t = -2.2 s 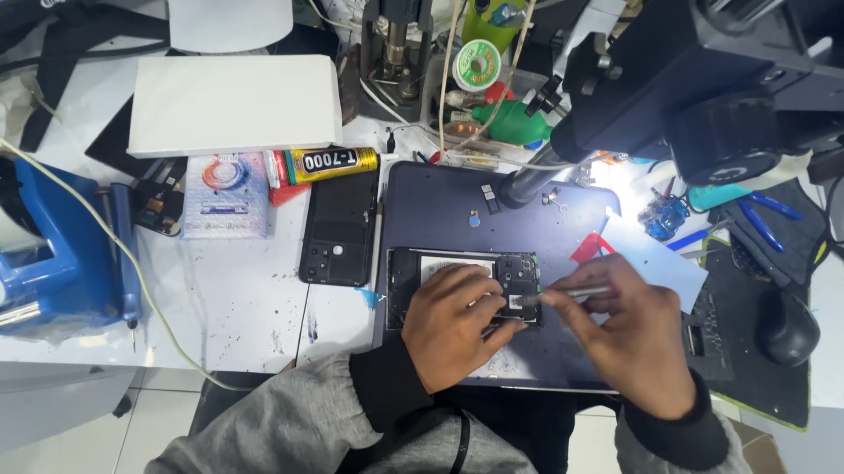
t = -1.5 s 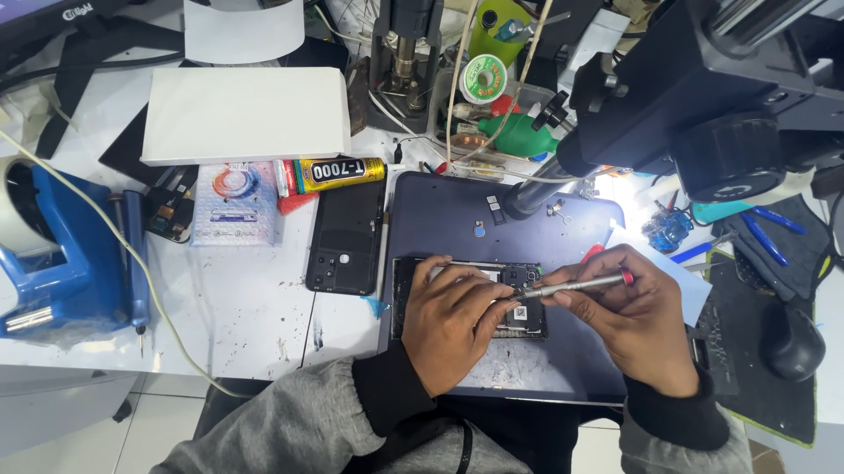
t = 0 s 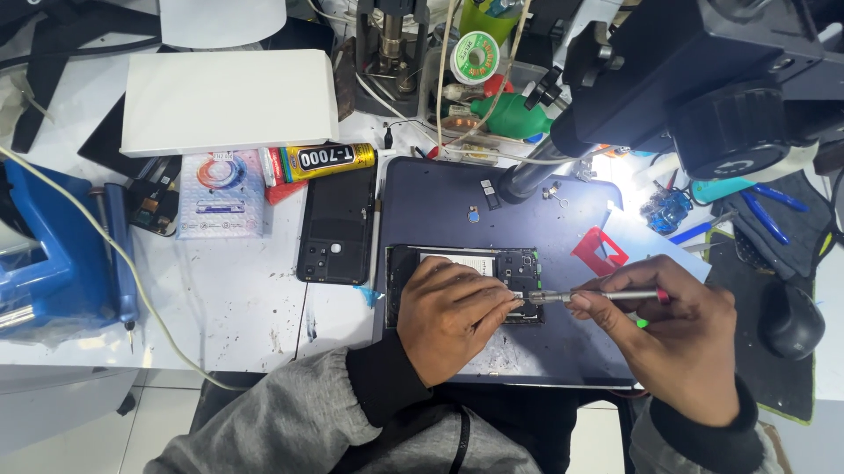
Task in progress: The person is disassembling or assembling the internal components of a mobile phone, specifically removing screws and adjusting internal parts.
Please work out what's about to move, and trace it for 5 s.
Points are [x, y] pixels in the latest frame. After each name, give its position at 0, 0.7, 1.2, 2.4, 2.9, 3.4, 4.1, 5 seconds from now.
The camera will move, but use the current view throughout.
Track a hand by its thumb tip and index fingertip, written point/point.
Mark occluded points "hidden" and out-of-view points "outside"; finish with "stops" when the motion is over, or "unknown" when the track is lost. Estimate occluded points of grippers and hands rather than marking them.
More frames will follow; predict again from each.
silver precision screwdriver with red cap: [596, 296] [591, 282] [568, 285] [542, 271] [544, 229] [599, 261] [599, 281] [592, 278]
left hand: [518, 297]/[510, 299] [523, 306]/[500, 287] [519, 317]/[500, 306] [506, 308]/[486, 326] [506, 306]/[485, 321] [515, 307]/[484, 327] [515, 310]/[498, 305] [514, 310]/[493, 311]
right hand: [576, 298]/[602, 292] [572, 287]/[589, 282] [553, 293]/[555, 288] [516, 281]/[531, 243] [531, 225]/[562, 229] [582, 255]/[619, 267] [581, 284]/[617, 288] [575, 281]/[613, 285]

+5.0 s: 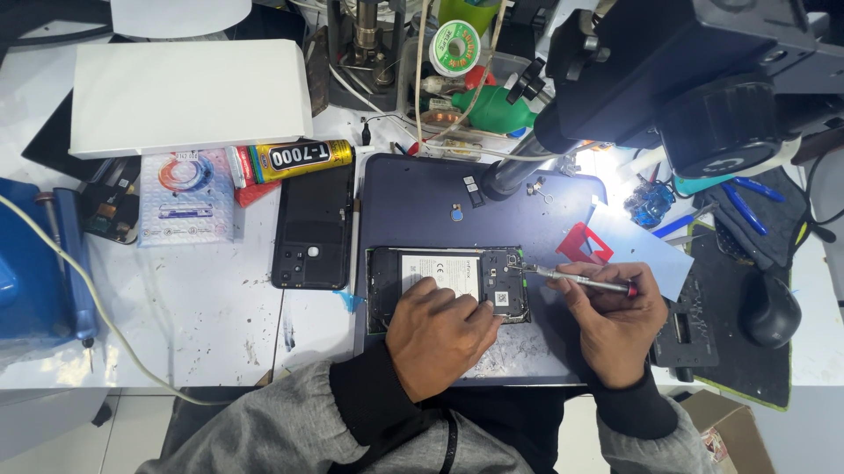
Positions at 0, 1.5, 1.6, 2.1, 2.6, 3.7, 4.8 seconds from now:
silver precision screwdriver with red cap: [578, 278] [543, 260] [561, 261] [436, 211] [380, 193] [537, 219] [550, 224]
left hand: [499, 312]/[479, 313] [498, 312]/[477, 323] [507, 322]/[481, 322] outside [239, 3]/[281, 65] [467, 225]/[472, 220] [479, 222]/[478, 217]
right hand: [561, 280]/[598, 285] [547, 249]/[542, 226] [535, 266]/[568, 249] [416, 221]/[432, 209] [370, 206]/[374, 194] [524, 220]/[543, 215] [539, 222]/[564, 221]

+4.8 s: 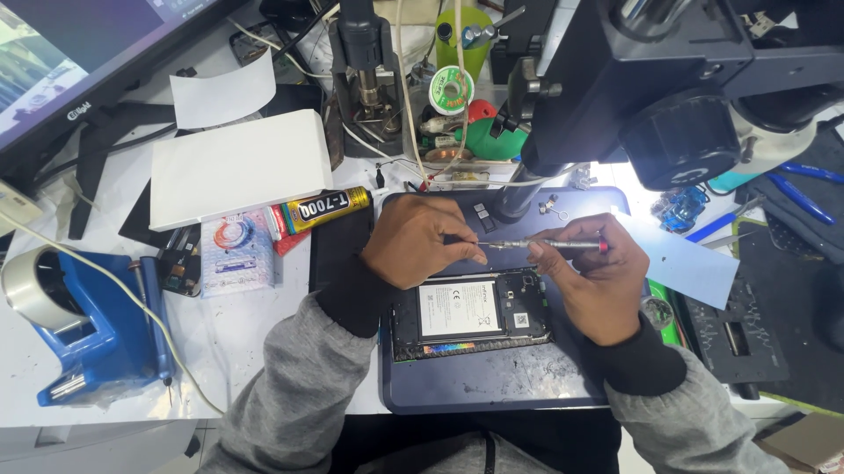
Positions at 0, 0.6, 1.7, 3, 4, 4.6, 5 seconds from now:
silver precision screwdriver with red cap: [547, 244] [547, 244] [552, 260] [513, 262] [575, 243] [569, 244] [567, 245]
left hand: [479, 249]/[478, 243] [487, 248]/[482, 243] [504, 311]/[490, 273] [453, 237]/[448, 236] [463, 199]/[457, 227] [479, 212]/[482, 241] [484, 218]/[489, 237]
right hand: [536, 243]/[561, 239] [532, 247]/[558, 240] [553, 274]/[551, 262] [535, 255]/[513, 221] [547, 248]/[581, 242] [546, 247]/[569, 248] [546, 252]/[573, 243]

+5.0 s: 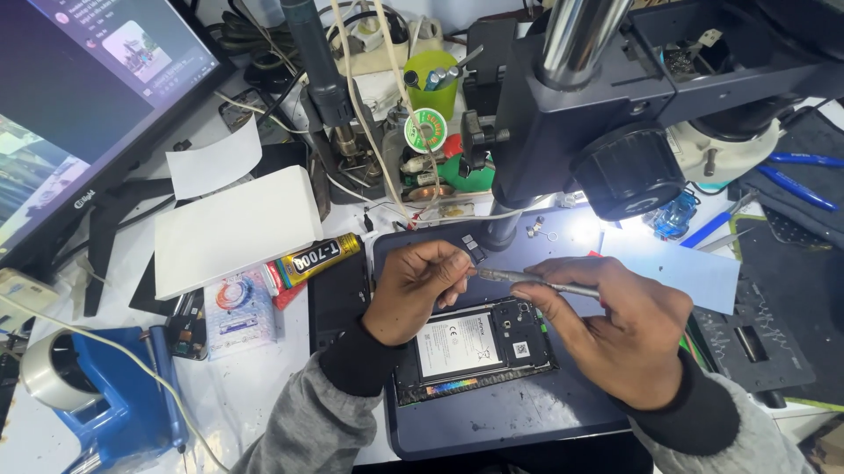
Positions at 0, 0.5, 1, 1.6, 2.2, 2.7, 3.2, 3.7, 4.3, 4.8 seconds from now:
silver precision screwdriver with red cap: [541, 282] [553, 286] [554, 290] [536, 288] [538, 291] [536, 286] [562, 278] [548, 287] [538, 289] [532, 289]
left hand: [465, 256]/[474, 274] [485, 283]/[493, 249] [504, 337]/[496, 301] [454, 274]/[457, 272] [461, 287]/[452, 293] [461, 279]/[453, 285] [469, 277]/[460, 266] [450, 256]/[469, 246] [462, 262]/[476, 241] [466, 264]/[481, 250]
right hand: [521, 291]/[546, 279] [530, 292]/[550, 283] [545, 294]/[553, 288] [550, 281]/[532, 254] [542, 274]/[528, 251] [553, 276]/[521, 244] [544, 287]/[565, 277] [535, 292]/[552, 279] [519, 293]/[535, 284] [519, 297]/[525, 293]

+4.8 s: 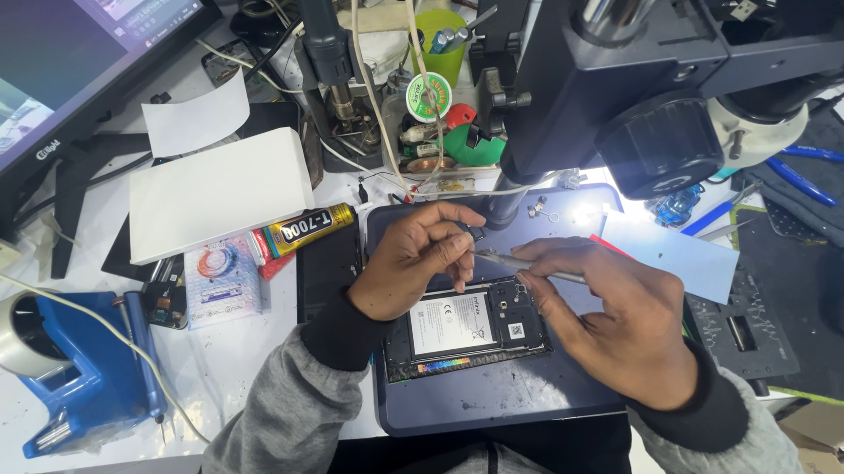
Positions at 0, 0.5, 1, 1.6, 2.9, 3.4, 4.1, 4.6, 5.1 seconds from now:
silver precision screwdriver with red cap: [543, 269] [551, 274] [551, 270] hidden [550, 267] [542, 266] [533, 264] [564, 275] [565, 278]
left hand: [469, 240]/[485, 226] [457, 240]/[457, 237] [453, 251]/[454, 252] [458, 277]/[450, 267] [460, 224]/[449, 249] [462, 222]/[467, 252] [470, 230]/[474, 256] [496, 279]/[486, 268] [500, 299]/[488, 282]
right hand: [529, 276]/[535, 273] [553, 287]/[543, 276] [549, 281]/[545, 271] [530, 262]/[529, 233] [536, 278]/[557, 261] [523, 271]/[549, 264] [514, 268]/[538, 258] [567, 287]/[562, 278] [565, 288]/[565, 279]

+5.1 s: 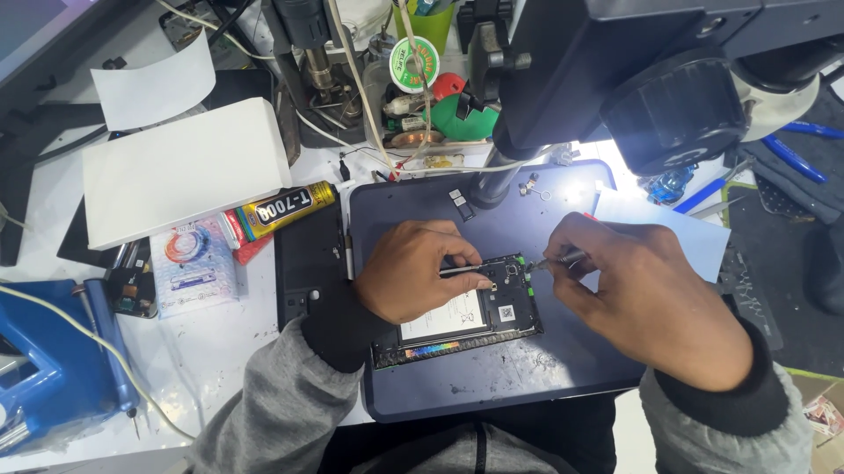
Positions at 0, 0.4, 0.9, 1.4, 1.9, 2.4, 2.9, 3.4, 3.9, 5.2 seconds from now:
silver precision screwdriver with red cap: [559, 261] [552, 258] [545, 256] [540, 264] [557, 232] [319, 229] [336, 224] [424, 231] [573, 214] [558, 250]
opened phone with exposed white battery: [454, 309] [446, 310] [460, 314] [468, 316] [470, 317] [467, 322] [471, 319] [477, 311] [460, 309] [457, 308]
left hand: [490, 283]/[478, 264] [489, 283]/[477, 265] [502, 279]/[484, 265] [509, 278]/[490, 263] [514, 269]/[495, 258] [502, 272]/[493, 275] [519, 280]/[491, 276] [520, 271]/[509, 254] [489, 245]/[481, 222] [500, 257]/[493, 247]
right hand: [559, 271]/[559, 261] [535, 258]/[547, 238] [570, 237]/[553, 209] [547, 236]/[535, 216] [527, 232]/[540, 220] [326, 232]/[317, 226] [334, 235]/[338, 223] [419, 237]/[440, 219] [549, 208]/[574, 212] [542, 259]/[563, 251]

